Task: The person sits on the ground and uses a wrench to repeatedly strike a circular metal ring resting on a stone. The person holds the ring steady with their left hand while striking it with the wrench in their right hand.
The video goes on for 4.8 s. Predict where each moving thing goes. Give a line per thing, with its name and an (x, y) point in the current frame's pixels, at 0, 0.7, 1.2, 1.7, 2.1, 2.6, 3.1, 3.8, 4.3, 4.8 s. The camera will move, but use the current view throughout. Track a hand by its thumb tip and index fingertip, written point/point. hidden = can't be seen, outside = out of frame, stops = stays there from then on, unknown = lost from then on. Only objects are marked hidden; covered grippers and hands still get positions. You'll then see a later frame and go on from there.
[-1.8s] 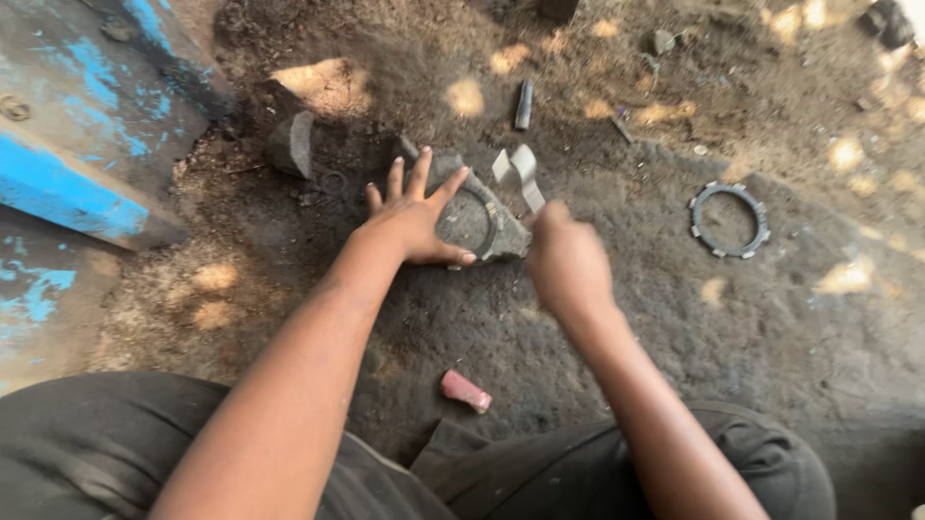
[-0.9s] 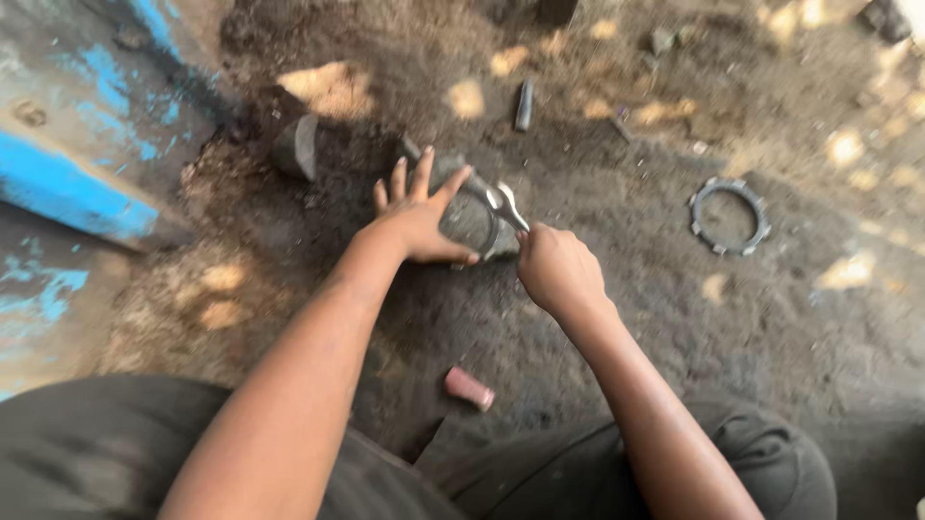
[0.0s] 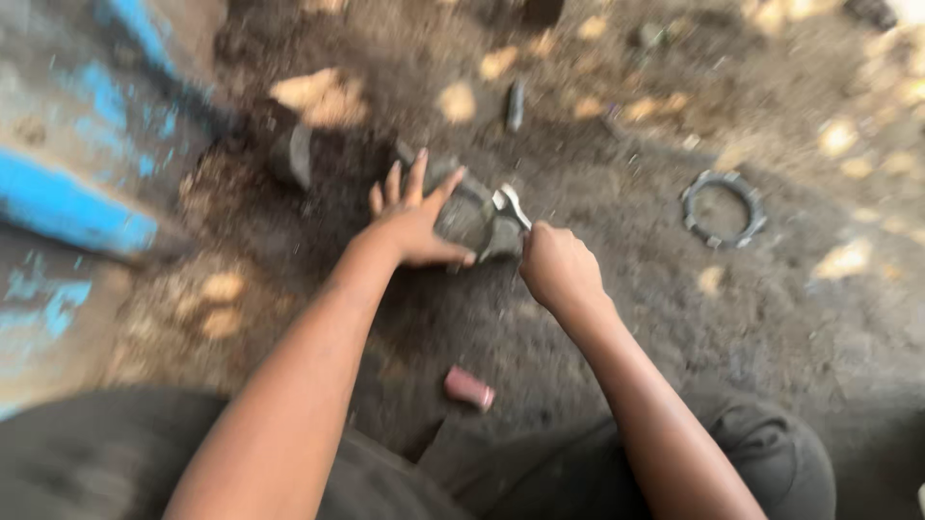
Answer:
silver open-ended wrench: (532, 231) (568, 208) (550, 225) (526, 215) (543, 196) (526, 246) (578, 191) (582, 200) (550, 223) (530, 249)
left hand: (467, 266)/(461, 168) (491, 258)/(452, 160) (463, 269)/(454, 160) (465, 269)/(467, 160) (461, 269)/(469, 163) (460, 269)/(468, 164) (467, 265)/(483, 162) (461, 263)/(455, 167) (465, 256)/(457, 165) (471, 267)/(462, 172)
right hand: (523, 235)/(538, 246) (560, 207)/(564, 212) (538, 224)/(552, 234) (522, 228)/(529, 235) (528, 208)/(538, 232) (513, 244)/(532, 260) (566, 197)/(566, 227) (571, 202)/(577, 214) (547, 215)/(558, 230) (529, 249)/(542, 259)

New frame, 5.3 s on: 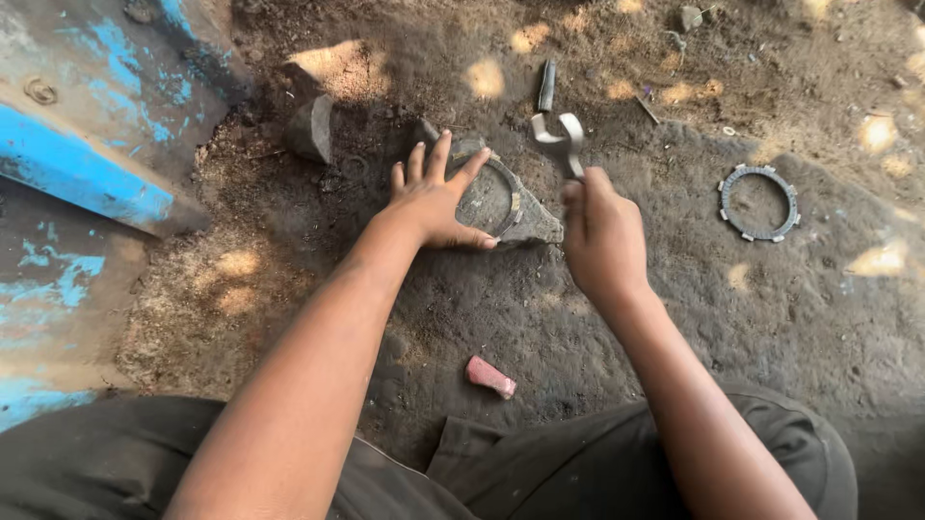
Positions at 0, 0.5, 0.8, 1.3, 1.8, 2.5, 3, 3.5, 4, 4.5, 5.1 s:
silver open-ended wrench: (578, 178) (538, 249) (549, 236) (569, 193) (540, 241) (560, 219) (568, 198) (555, 230) (564, 185) (538, 235) (546, 231)
right hand: (562, 199)/(564, 210) (545, 242)/(546, 241) (550, 238)/(563, 252) (560, 217)/(565, 221) (542, 230)/(551, 243) (556, 215)/(566, 233) (553, 196)/(574, 218) (563, 222)/(572, 222) (554, 207)/(566, 221) (535, 211)/(547, 231) (534, 224)/(553, 228)

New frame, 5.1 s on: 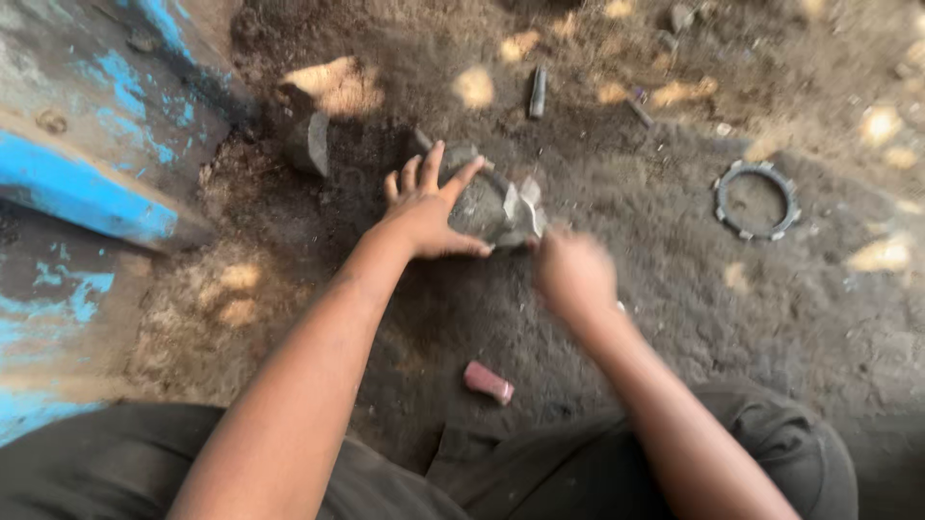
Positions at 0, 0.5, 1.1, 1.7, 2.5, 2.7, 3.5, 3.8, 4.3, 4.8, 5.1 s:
silver open-ended wrench: (543, 235) (586, 206) (546, 213) (542, 218) (568, 192) (545, 205) (560, 223) (576, 184) (551, 217) (536, 246) (540, 238)
left hand: (486, 259)/(482, 159) (510, 261)/(468, 161) (515, 256)/(481, 160) (514, 259)/(478, 163) (514, 252)/(481, 157) (510, 257)/(479, 162) (486, 263)/(493, 164) (489, 263)/(494, 164) (484, 265)/(492, 166) (488, 263)/(495, 165) (490, 259)/(497, 161)
right hand: (531, 229)/(551, 232) (581, 211)/(576, 223) (547, 215)/(555, 225) (549, 224)/(555, 226) (551, 199)/(560, 216) (540, 216)/(545, 232) (559, 216)/(561, 223) (560, 194)/(570, 220) (543, 223)/(558, 238) (536, 234)/(546, 244) (537, 230)/(548, 244)

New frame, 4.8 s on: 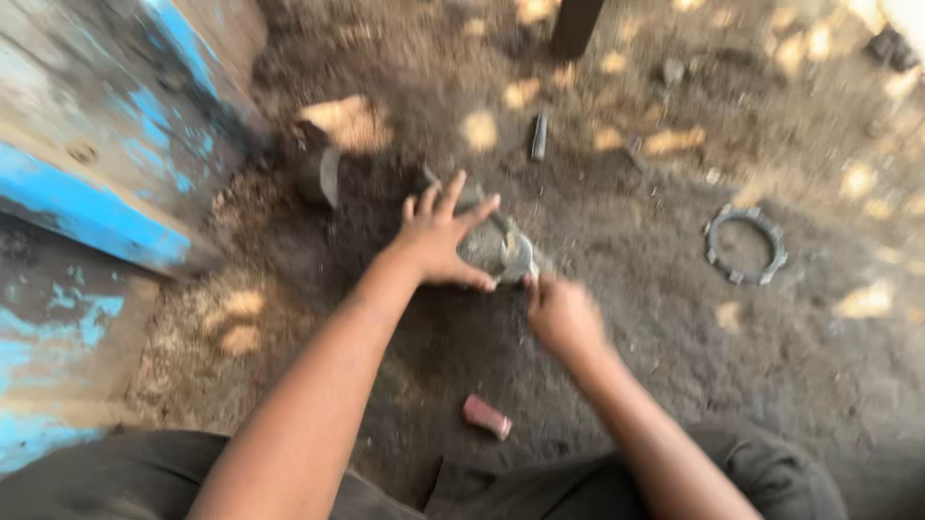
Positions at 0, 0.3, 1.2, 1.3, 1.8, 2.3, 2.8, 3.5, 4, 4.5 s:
silver open-ended wrench: (535, 279) (539, 271) (540, 269) (568, 220) (550, 253) (530, 277) (595, 235) (572, 247) (551, 268) (562, 237)
left hand: (487, 294)/(497, 200) (489, 290)/(499, 196) (487, 293)/(497, 199) (486, 296)/(495, 205) (486, 296)/(494, 204) (481, 291)/(490, 200) (461, 293)/(502, 199) (486, 289)/(481, 172) (493, 281)/(490, 184) (490, 281)/(496, 185)
right hand: (535, 267)/(545, 278) (536, 264)/(546, 277) (547, 261)/(556, 273) (559, 241)/(554, 248) (537, 253)/(551, 272) (536, 263)/(545, 284) (589, 244)/(595, 247) (564, 249)/(568, 253) (569, 254)/(571, 260) (559, 247)/(567, 257)

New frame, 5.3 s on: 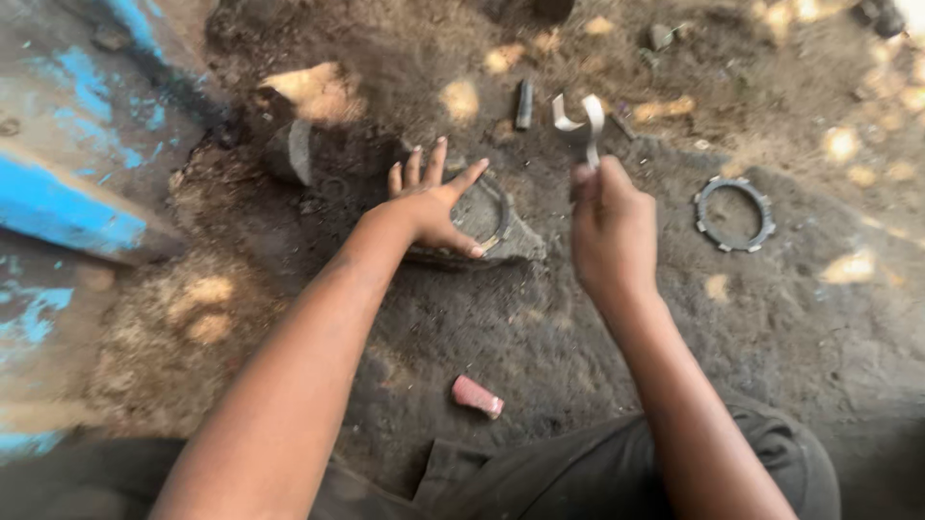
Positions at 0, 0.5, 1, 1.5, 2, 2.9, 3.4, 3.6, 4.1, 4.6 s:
silver open-ended wrench: (593, 165) (536, 255) (562, 189) (521, 259) (559, 219) (549, 208) (517, 263) (572, 194) (611, 194) (548, 223)
left hand: (476, 259)/(485, 161) (474, 261)/(483, 164) (470, 263)/(482, 165) (472, 264)/(481, 168) (468, 264)/(477, 169) (473, 264)/(484, 171) (476, 261)/(488, 167) (476, 263)/(488, 168) (486, 248)/(475, 156) (494, 241)/(485, 156)
right hand: (572, 201)/(568, 207) (538, 234)/(553, 248) (548, 221)/(555, 234) (524, 245)/(536, 257) (545, 223)/(547, 244) (534, 233)/(544, 254) (517, 255)/(536, 272) (552, 223)/(546, 236) (599, 196)/(608, 197) (544, 229)/(551, 238)

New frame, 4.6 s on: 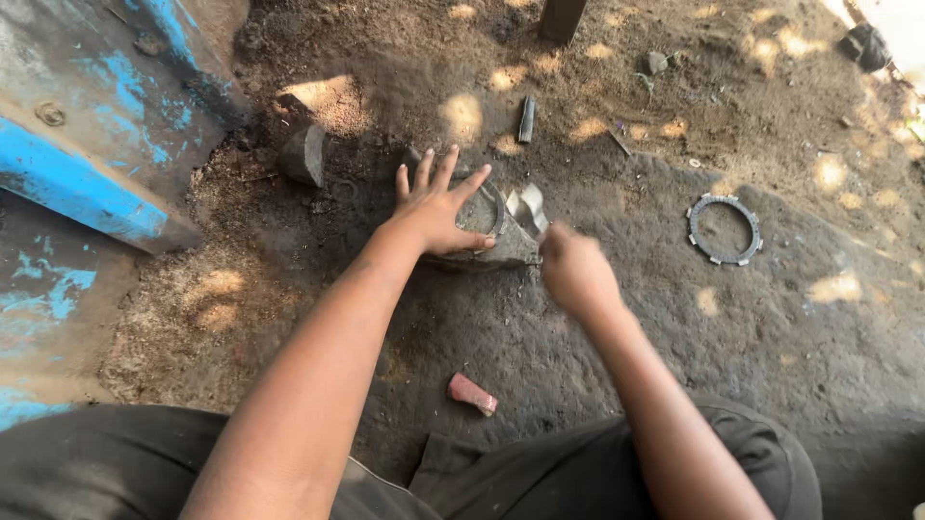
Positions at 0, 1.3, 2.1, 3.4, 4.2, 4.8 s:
silver open-ended wrench: (546, 234) (531, 250) (548, 215) (529, 243) (531, 234) (532, 230)
right hand: (543, 239)/(550, 249) (529, 233)/(536, 249) (530, 220)/(540, 240) (517, 242)/(535, 252) (514, 234)/(534, 252) (516, 233)/(538, 252)

